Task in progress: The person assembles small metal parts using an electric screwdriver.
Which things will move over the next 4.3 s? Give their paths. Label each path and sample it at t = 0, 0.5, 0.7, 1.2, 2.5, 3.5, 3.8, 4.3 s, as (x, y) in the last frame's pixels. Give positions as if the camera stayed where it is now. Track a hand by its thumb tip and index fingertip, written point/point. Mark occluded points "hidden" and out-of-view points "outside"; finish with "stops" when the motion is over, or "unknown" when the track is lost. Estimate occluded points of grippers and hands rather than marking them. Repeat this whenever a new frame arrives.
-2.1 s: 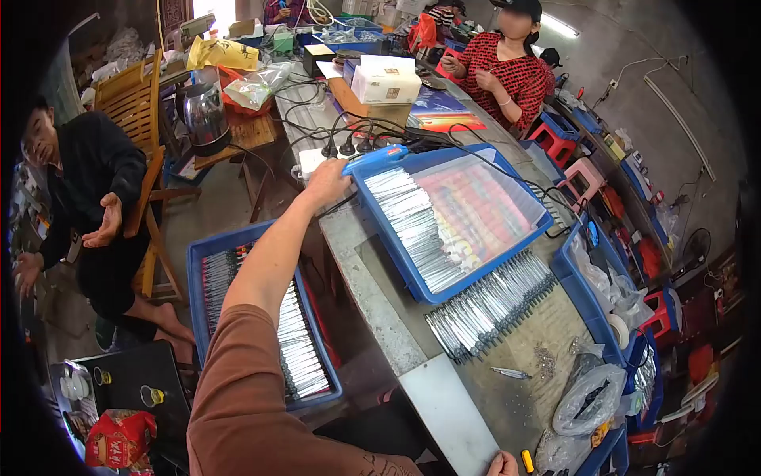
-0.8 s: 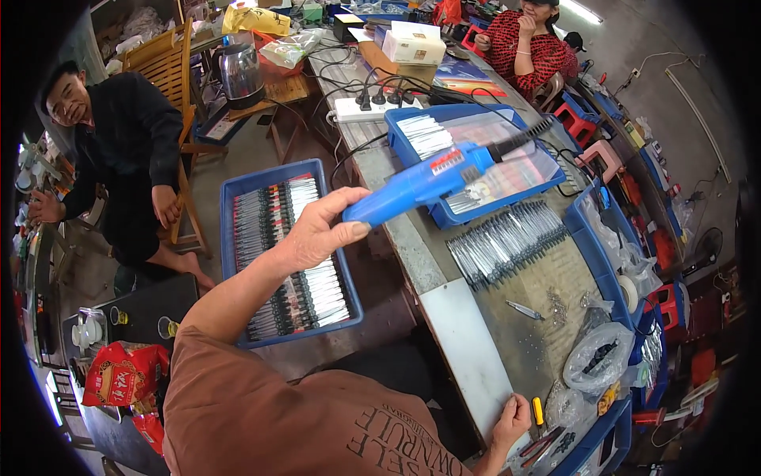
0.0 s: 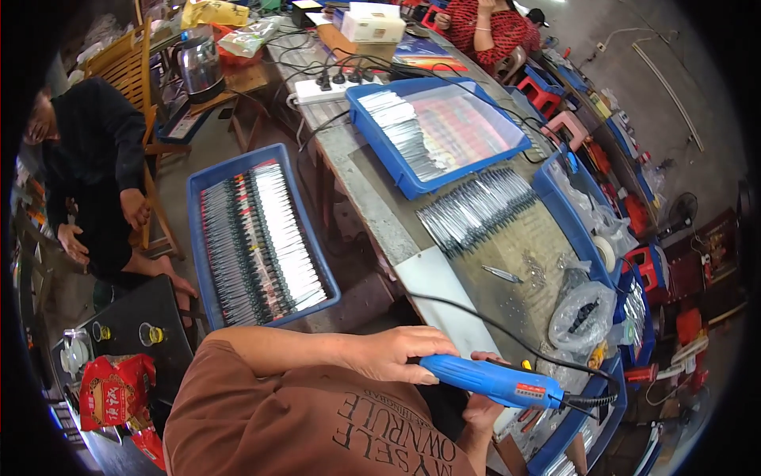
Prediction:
blue electric screwdriver: (485, 380) (534, 419) (540, 422) (558, 432) (575, 397) (574, 367) stops
left hand: (433, 379)/(458, 354) (488, 411)/(517, 389) (490, 417)/(514, 394) (507, 425)/(530, 400) (498, 277)/(498, 270) stops
right hand: (468, 384)/(500, 352) (537, 425)/(554, 394) (544, 430)/(563, 400) (562, 433)/(572, 411) (587, 398)/(591, 386) (581, 361)/(586, 350) stops

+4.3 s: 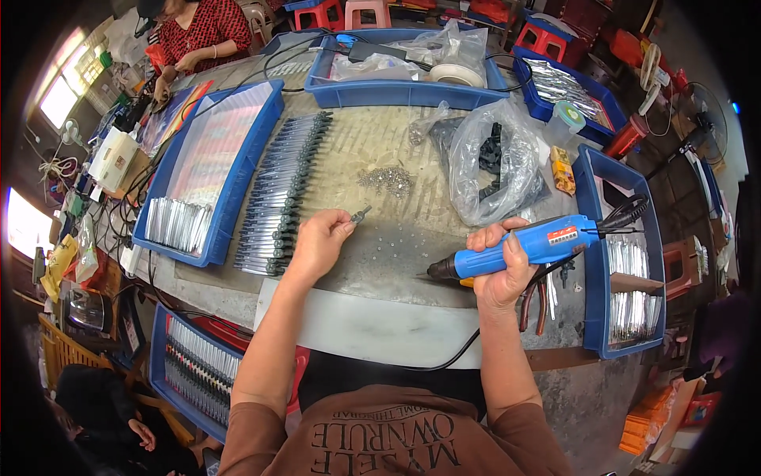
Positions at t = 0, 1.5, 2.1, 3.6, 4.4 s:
blue electric screwdriver: (518, 248) (403, 165) (403, 167) (442, 191) (443, 199)
silver drawing compass with dark head: (354, 219) (363, 233) (365, 232) (372, 261) (376, 260)
left hand: (350, 229)/(349, 223) (366, 238)/(361, 235) (366, 238)/(361, 235) (372, 269)/(369, 260) (373, 267)/(372, 260)
right hand: (506, 236)/(512, 219) (368, 168)/(383, 151) (366, 170)/(384, 154) (398, 192)/(417, 167) (400, 201)/(420, 178)

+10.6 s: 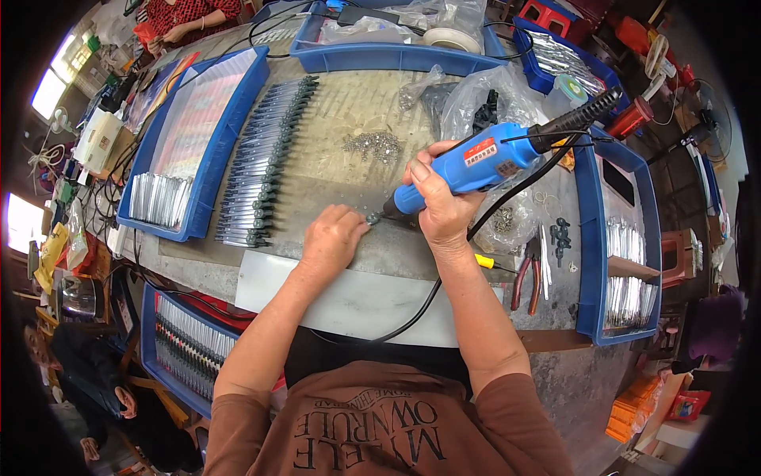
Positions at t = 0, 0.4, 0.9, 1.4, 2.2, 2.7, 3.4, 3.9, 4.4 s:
blue electric screwdriver: (461, 168) (462, 168) (465, 165) (471, 166) stops
silver drawing compass with dark head: (370, 220) (376, 219) (379, 218) (374, 218) (376, 215) (339, 207) (331, 200) (349, 208) (351, 207)
left hand: (365, 227)/(361, 222) (370, 227)/(367, 219) (374, 228)/(370, 221) (369, 227)/(365, 220) (372, 223)/(368, 216) (337, 211)/(336, 213) (330, 208)/(325, 206) (346, 215)/(340, 209) (347, 214)/(340, 210)
right hand: (418, 165)/(433, 145) (417, 163)/(436, 149) (418, 162)/(438, 148) (425, 160)/(444, 146) (425, 160)/(446, 144) (436, 155)/(453, 142) stops

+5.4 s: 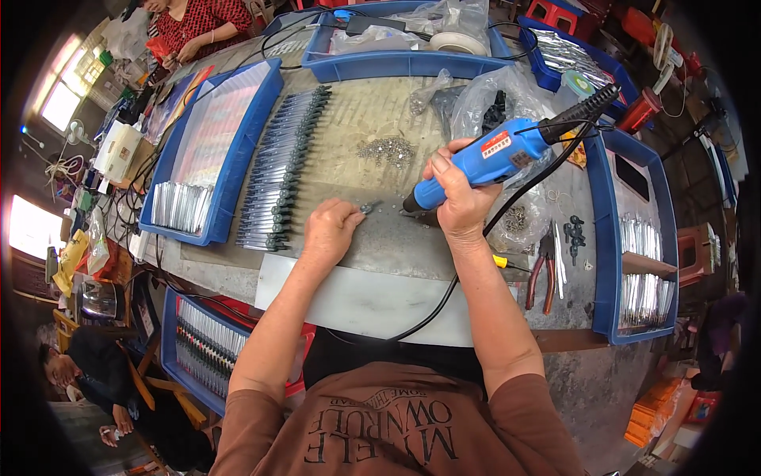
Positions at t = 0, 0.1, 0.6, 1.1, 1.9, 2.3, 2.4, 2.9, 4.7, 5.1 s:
blue electric screwdriver: (477, 163) (480, 162) (481, 163) (482, 164) (482, 161) (482, 161) (481, 161) (474, 160) (403, 138) (400, 139)
silver drawing compass with dark head: (364, 209) (361, 207) (368, 210) (370, 210) (361, 202) (366, 208) (366, 206) (369, 206) (380, 207) (379, 207)
left hand: (360, 216)/(354, 211) (358, 213)/(353, 209) (365, 217)/(358, 215) (365, 217)/(358, 214) (358, 211)/(353, 205) (362, 215)/(357, 211) (362, 214)/(357, 211) (366, 213)/(359, 212) (376, 215)/(371, 210) (376, 215)/(371, 211)
right hand: (438, 158)/(453, 146) (439, 157)/(454, 146) (441, 158)/(457, 144) (448, 157)/(456, 141) (444, 156)/(452, 142) (440, 157)/(455, 145) (439, 157)/(454, 145) (430, 156)/(446, 144) (364, 145)/(379, 127) (363, 148)/(377, 127)

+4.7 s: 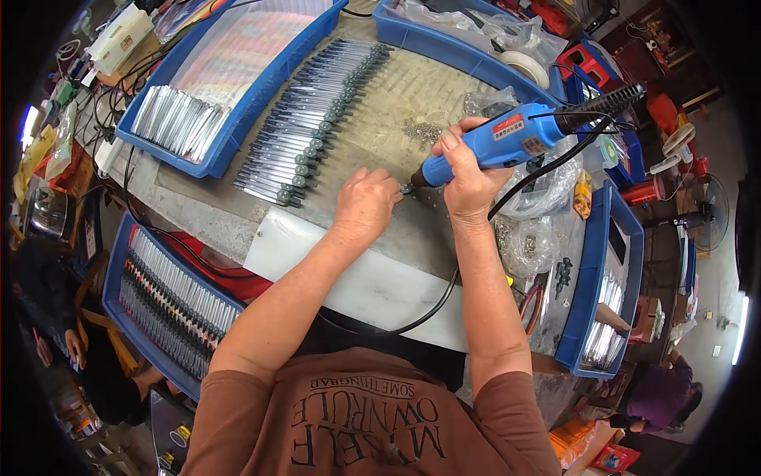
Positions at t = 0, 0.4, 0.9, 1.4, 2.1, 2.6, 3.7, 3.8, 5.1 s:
blue electric screwdriver: (487, 144) (485, 144) (479, 144) (459, 121) (514, 171) (540, 223) (534, 219) stops
silver drawing compass with dark head: (403, 190) (403, 190) (403, 190) (404, 191) (410, 188) (385, 226) (359, 229) stops
silver drawing compass with dark head: hidden hidden hidden hidden hidden hidden (281, 199) (281, 200) (389, 202)
left hand: (397, 197)/(393, 191) (398, 197)/(393, 191) (396, 196)/(392, 191) (397, 196)/(393, 194) (389, 198)/(394, 193) (369, 229)/(371, 223) (284, 187)/(284, 177) (284, 188)/(285, 178) (372, 203)/(378, 196)
right hand: (449, 134)/(464, 120) (447, 135)/(461, 120) (439, 138)/(456, 123) (411, 124)/(430, 116) (480, 152)/(500, 135) (535, 205)/(545, 190) (530, 204)/(537, 189) stops

